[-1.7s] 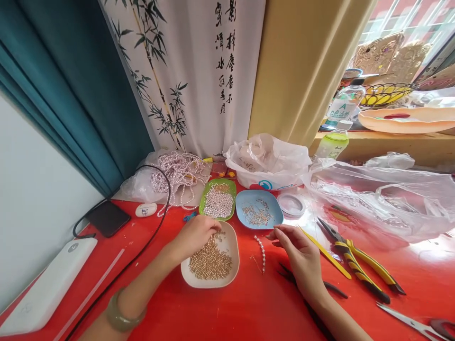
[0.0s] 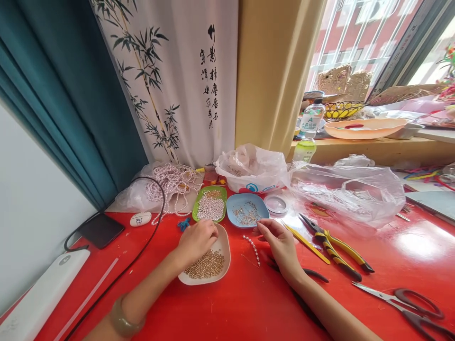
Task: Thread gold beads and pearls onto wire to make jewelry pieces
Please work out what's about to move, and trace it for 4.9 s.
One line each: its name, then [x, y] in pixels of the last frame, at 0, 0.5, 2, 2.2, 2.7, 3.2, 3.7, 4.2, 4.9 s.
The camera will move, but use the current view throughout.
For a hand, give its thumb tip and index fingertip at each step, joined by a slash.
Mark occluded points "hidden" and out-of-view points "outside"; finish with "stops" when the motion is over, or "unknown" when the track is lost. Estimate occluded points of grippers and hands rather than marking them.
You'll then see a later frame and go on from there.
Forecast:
wire strand with pearls and gold beads: [254, 248] [253, 248] [258, 233] [252, 251] [247, 251] [246, 252] [243, 244] [241, 241] [240, 242]
small gold bead: hidden hidden [233, 232] [236, 225] [240, 224] [242, 227] [241, 230] hidden hidden
left hand: [215, 235]/[217, 241] [219, 230]/[219, 233] [233, 231]/[231, 229] [235, 226]/[233, 223] [240, 222]/[238, 223] [242, 226]/[240, 226] [241, 229]/[240, 228] [211, 205]/[215, 205] [212, 209]/[212, 210]
right hand: [259, 224]/[258, 226] [261, 222]/[259, 226] [246, 247]/[249, 255] [246, 239]/[249, 246] [243, 238]/[247, 245] [242, 236]/[246, 245] [241, 234]/[242, 244] stops

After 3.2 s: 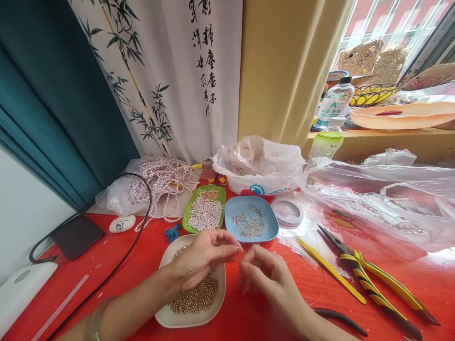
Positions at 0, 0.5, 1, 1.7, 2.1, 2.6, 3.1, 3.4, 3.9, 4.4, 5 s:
wire strand with pearls and gold beads: [245, 287] [241, 274] [239, 267] [237, 268] [243, 277] [254, 286] [252, 283] [255, 283] [254, 282] [253, 275] [256, 270]
white pearl bead: hidden hidden hidden hidden [227, 218] [242, 236] [243, 242] [242, 243] [244, 246] [244, 248] [247, 249]
left hand: [241, 249]/[238, 247] [239, 251]/[237, 248] [204, 210]/[209, 210] [205, 215]/[206, 216] [227, 217]/[228, 217] [243, 233]/[243, 232] [246, 242]/[246, 237] [244, 243]/[243, 243] [245, 247]/[244, 244] [245, 250]/[244, 244] [248, 252]/[246, 246]
right hand: [241, 262]/[246, 275] [239, 258]/[239, 272] [237, 259]/[238, 269] [236, 257]/[238, 269] [240, 254]/[244, 271] [242, 255]/[249, 274] [242, 254]/[251, 273] [245, 255]/[252, 272] [244, 257]/[252, 275] [247, 256]/[249, 269] [251, 252]/[248, 260]

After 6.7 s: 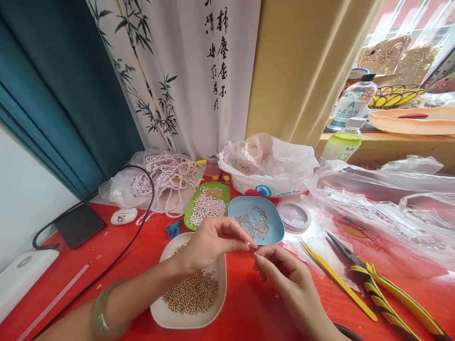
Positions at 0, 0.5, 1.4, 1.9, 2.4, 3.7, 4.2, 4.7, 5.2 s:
wire strand with pearls and gold beads: [259, 269] [260, 271] [277, 257] [279, 259] [281, 261] [263, 266] [262, 266] [252, 259] [246, 272]
white pearl bead: [249, 246] [251, 248] [246, 270] [241, 276] [242, 277] [251, 260] [251, 260] hidden hidden
small metal spacer bead: hidden hidden hidden hidden [265, 214] [252, 249] [252, 253] [250, 249] hidden
left hand: [252, 247]/[249, 243] [252, 248]/[250, 242] [251, 225]/[252, 225] [265, 227]/[268, 229] [264, 217]/[265, 217] [255, 251]/[251, 248] [253, 253]/[253, 252] [251, 248]/[247, 249] [245, 239]/[243, 242]
right hand: [256, 255]/[258, 267] [259, 257]/[263, 275] [244, 277]/[247, 286] [240, 284]/[244, 293] [241, 285]/[243, 292] [249, 265]/[253, 281] [249, 265]/[251, 276] [253, 259]/[251, 269] [245, 262]/[249, 277]

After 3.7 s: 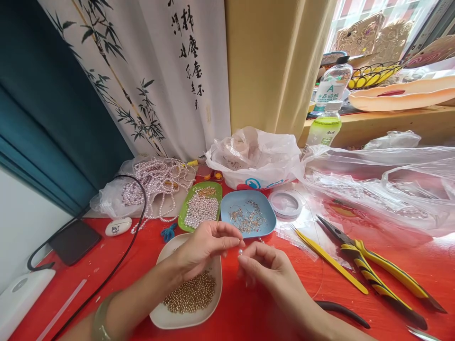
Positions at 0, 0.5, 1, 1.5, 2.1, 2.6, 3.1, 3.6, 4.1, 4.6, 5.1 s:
wire strand with pearls and gold beads: [252, 256] [252, 256] [241, 251] [237, 264] [248, 258] [270, 255] [285, 236] [279, 231] [286, 254] [246, 263] [247, 262]
white pearl bead: hidden hidden hidden hidden hidden hidden [213, 208] [214, 210] [225, 221] [232, 233] [234, 235]
left hand: [243, 242]/[241, 240] [243, 245]/[243, 244] [240, 240]/[236, 242] [233, 233]/[232, 236] [202, 216]/[205, 214] [204, 209]/[207, 210] [213, 209]/[213, 208] [213, 212]/[215, 211] [223, 219]/[223, 217] [234, 232]/[233, 232] [237, 237]/[235, 234]
right hand: [237, 257]/[245, 272] [238, 257]/[243, 267] [242, 251]/[242, 261] [235, 255]/[241, 268] [243, 244]/[245, 256] [259, 219]/[259, 227] [295, 185]/[290, 188] [306, 179]/[301, 183] [261, 223]/[263, 235] [244, 255]/[247, 263] [245, 257]/[249, 264]

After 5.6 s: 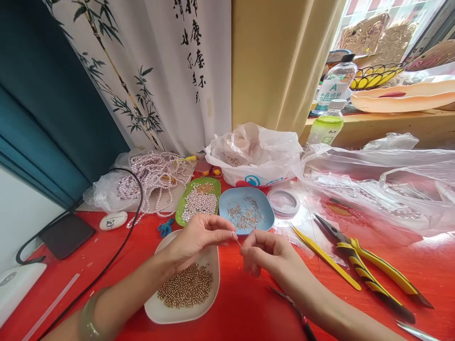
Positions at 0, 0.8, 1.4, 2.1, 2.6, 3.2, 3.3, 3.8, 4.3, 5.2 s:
wire strand with pearls and gold beads: [247, 260] [247, 264] [247, 266] [242, 250] [241, 249] [241, 252] [241, 252] [242, 251] [242, 249] [284, 246]
white pearl bead: [234, 233] [234, 236] [234, 236] [233, 238] [233, 241] [237, 251] [237, 251] hidden hidden hidden
left hand: [238, 236]/[234, 232] [236, 238]/[234, 233] [236, 238]/[235, 234] [235, 240]/[232, 236] [237, 243]/[232, 242] [242, 253]/[236, 254] [244, 252]/[236, 255] [242, 253]/[237, 257] [238, 252]/[237, 255] [238, 249]/[243, 254]
right hand: [246, 254]/[248, 259] [247, 256]/[249, 261] [246, 255]/[249, 261] [243, 247]/[249, 263] [243, 246]/[245, 261] [238, 250]/[240, 259] [237, 250]/[240, 261] [238, 249]/[237, 256] [239, 244]/[245, 256] [236, 245]/[239, 257]

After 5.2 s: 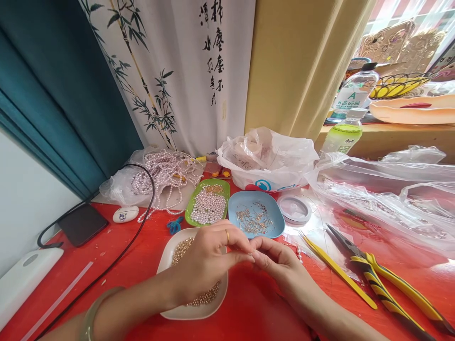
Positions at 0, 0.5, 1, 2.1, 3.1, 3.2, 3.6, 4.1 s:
wire strand with pearls and gold beads: [299, 254] [299, 252] [300, 254] [283, 256] [277, 266] [281, 270] [275, 285] [273, 295]
left hand: [251, 253]/[256, 259] [251, 252]/[256, 257] [253, 253]/[255, 259] [217, 195]/[221, 205] [226, 206]/[227, 215] [234, 216]/[233, 224] [248, 240]/[254, 246] [233, 220]/[232, 231]
right hand: [249, 249]/[250, 261] [249, 249]/[252, 262] [248, 250]/[249, 263] [271, 236]/[273, 251] unknown

